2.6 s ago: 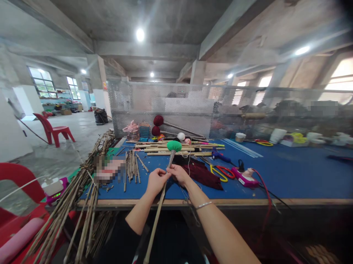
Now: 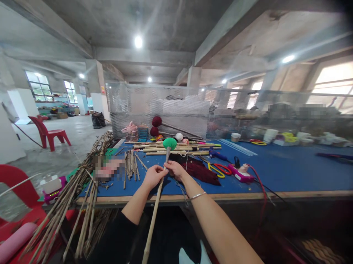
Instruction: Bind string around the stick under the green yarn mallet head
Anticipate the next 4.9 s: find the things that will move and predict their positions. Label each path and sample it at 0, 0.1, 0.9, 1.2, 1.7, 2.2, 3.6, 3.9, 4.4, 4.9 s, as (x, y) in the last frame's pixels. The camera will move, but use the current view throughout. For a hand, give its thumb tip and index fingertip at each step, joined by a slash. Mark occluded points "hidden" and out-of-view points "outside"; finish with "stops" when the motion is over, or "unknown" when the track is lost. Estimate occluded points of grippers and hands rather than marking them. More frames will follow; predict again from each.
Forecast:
bamboo mallet with green yarn head: (160, 189) (158, 189) (156, 189) (157, 190) (156, 189) (156, 190) (150, 193) stops
grey string: (183, 191) (183, 191) (183, 191) (183, 192) (182, 191) (182, 189) (200, 253) (199, 250) (199, 249) (202, 250)
left hand: (167, 170)/(164, 172) (167, 171)/(164, 173) (166, 169)/(165, 174) (167, 171)/(165, 172) (166, 170)/(164, 172) (165, 169)/(166, 170) (159, 165)/(159, 170) stops
right hand: (164, 164)/(166, 166) (164, 164)/(166, 166) (164, 164)/(165, 167) (164, 164)/(167, 167) (165, 165)/(166, 167) (164, 165)/(165, 167) (226, 203)/(228, 209) (212, 182)/(216, 185) (202, 178)/(202, 178) (210, 184)/(211, 188)

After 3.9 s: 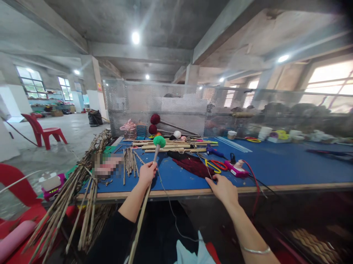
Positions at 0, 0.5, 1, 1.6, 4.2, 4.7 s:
grey string: (196, 240) (196, 238) (199, 239) (174, 205) (188, 236) (179, 200)
left hand: (158, 162)/(157, 166) (158, 162)/(158, 166) (159, 162)/(158, 167) (159, 162)/(158, 167) (150, 185)/(152, 182) (162, 176)/(162, 174)
right hand: (208, 177)/(212, 179) (199, 173)/(199, 173) (207, 178)/(208, 182) (174, 235)/(174, 239) (195, 151)/(199, 150) (162, 193)/(156, 178)

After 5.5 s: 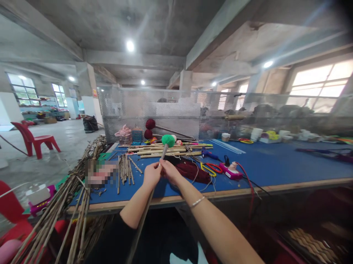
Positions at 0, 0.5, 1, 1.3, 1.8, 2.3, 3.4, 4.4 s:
left hand: (163, 165)/(164, 168) (156, 169)/(156, 170) (158, 170)/(160, 172) (160, 169)/(159, 169) (159, 170)/(157, 170) (160, 169)/(162, 176) (161, 171)/(161, 176) (160, 170)/(156, 167)
right hand: (160, 161)/(158, 165) (158, 170)/(158, 172) unknown

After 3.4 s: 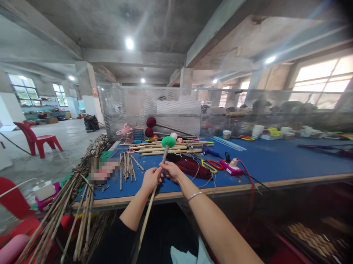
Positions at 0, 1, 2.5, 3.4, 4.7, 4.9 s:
left hand: (162, 167)/(163, 173) (161, 167)/(157, 164) (162, 169)/(158, 172) (161, 168)/(158, 171) (162, 168)/(157, 163) (162, 169)/(155, 161)

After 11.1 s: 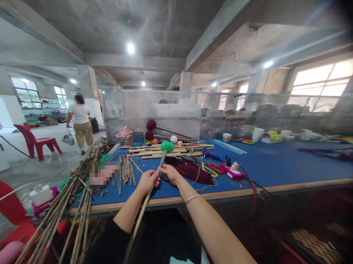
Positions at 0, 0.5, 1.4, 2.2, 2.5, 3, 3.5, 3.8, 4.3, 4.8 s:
grey string: (197, 180) (191, 187) (185, 211) (180, 201) (179, 200) (174, 200) (174, 200) (174, 198) (174, 195) (173, 195)
left hand: (160, 170)/(159, 174) (148, 163)/(150, 166) (149, 164)/(150, 166) (152, 166)/(150, 169) (155, 167)/(151, 169) (160, 171)/(158, 173) stops
right hand: (158, 168)/(160, 171) (170, 187)/(171, 191) (199, 212)/(194, 208) (154, 168)/(153, 172) (154, 167)/(154, 169) (158, 167)/(157, 168) (157, 167)/(159, 170) (157, 167)/(159, 170) (154, 169)/(157, 172) (157, 168)/(157, 170)

